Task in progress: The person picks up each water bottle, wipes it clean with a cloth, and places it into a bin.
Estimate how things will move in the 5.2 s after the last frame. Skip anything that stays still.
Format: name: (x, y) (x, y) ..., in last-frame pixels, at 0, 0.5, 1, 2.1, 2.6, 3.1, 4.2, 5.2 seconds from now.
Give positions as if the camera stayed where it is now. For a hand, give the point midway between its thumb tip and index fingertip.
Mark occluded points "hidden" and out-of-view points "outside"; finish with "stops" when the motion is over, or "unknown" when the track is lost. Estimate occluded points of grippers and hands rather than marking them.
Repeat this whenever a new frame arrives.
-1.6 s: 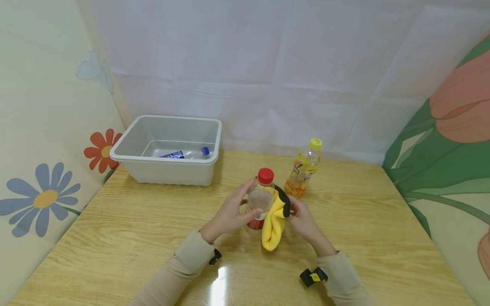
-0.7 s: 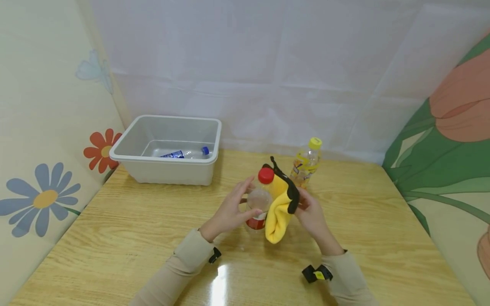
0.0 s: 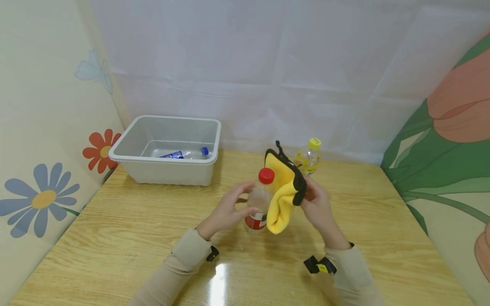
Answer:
yellow cloth with black trim: (284, 190) (282, 190) (281, 198) (277, 215) (277, 219) (282, 211) (288, 199) (279, 196)
right hand: (297, 187) (294, 185) (289, 193) (285, 209) (287, 207) (294, 204) (304, 197) (293, 192)

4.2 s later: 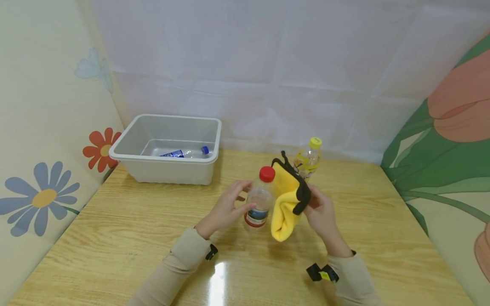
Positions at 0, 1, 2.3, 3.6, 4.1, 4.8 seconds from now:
yellow cloth with black trim: (289, 198) (280, 196) (273, 218) (281, 202) (281, 196) (281, 206)
right hand: (305, 197) (294, 192) (285, 208) (295, 196) (294, 189) (289, 195)

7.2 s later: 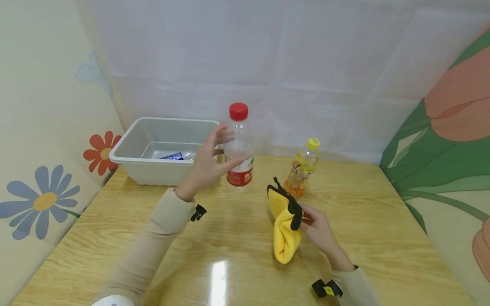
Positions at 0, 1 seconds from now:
clear bottle with red cap and label: (240, 150) (185, 107)
left hand: (240, 142) (185, 92)

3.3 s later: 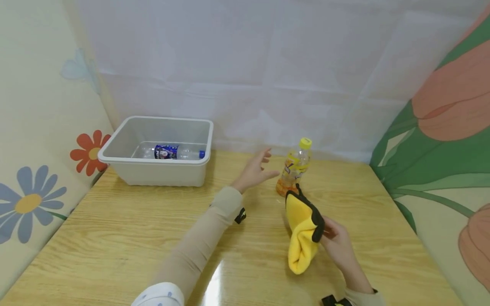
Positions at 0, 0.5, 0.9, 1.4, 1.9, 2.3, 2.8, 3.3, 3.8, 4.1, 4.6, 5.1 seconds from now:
yellow cloth with black trim: (303, 231) (306, 231) (307, 231) (307, 230) (307, 229) (308, 227) (308, 219) (302, 201) (291, 192) (286, 191) (281, 192) (276, 196)
bottle with yellow cap and label: (294, 168) (294, 168) (292, 167) (283, 172) (278, 175) (271, 179) (264, 185) (259, 195) (255, 200) stops
left hand: (281, 160) (300, 160) (299, 160) (291, 166) (284, 169) (277, 174) (267, 179) (262, 189) (258, 195) (258, 197) (250, 187) (253, 190)
right hand: (316, 227) (319, 226) (319, 226) (321, 227) (321, 227) (323, 225) (322, 218) (317, 201) (306, 192) (301, 191) (295, 191) (287, 192)

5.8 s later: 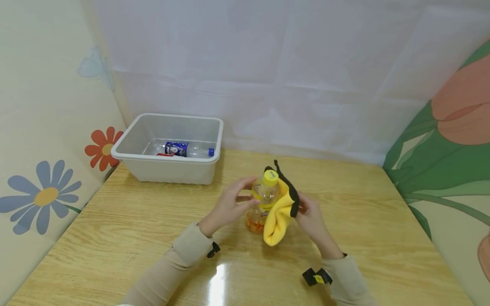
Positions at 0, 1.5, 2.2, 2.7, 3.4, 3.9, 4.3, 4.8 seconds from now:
yellow cloth with black trim: (281, 211) (273, 227) (285, 209) (290, 197) (285, 199) (281, 209) (278, 215) (275, 224)
right hand: (293, 203) (284, 212) (300, 204) (306, 195) (299, 195) (292, 200) (289, 205) (285, 209)

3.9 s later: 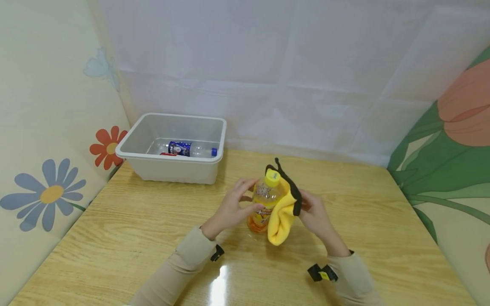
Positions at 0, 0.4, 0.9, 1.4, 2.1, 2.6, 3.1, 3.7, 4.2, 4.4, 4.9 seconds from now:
yellow cloth with black trim: (284, 209) (281, 215) (278, 224) (277, 227) (288, 212) (292, 201) (288, 203) (283, 214) (279, 223) (277, 227) (277, 228)
right hand: (295, 201) (292, 206) (288, 210) (287, 213) (301, 205) (306, 197) (301, 198) (294, 204) (289, 209) (288, 213) (287, 213)

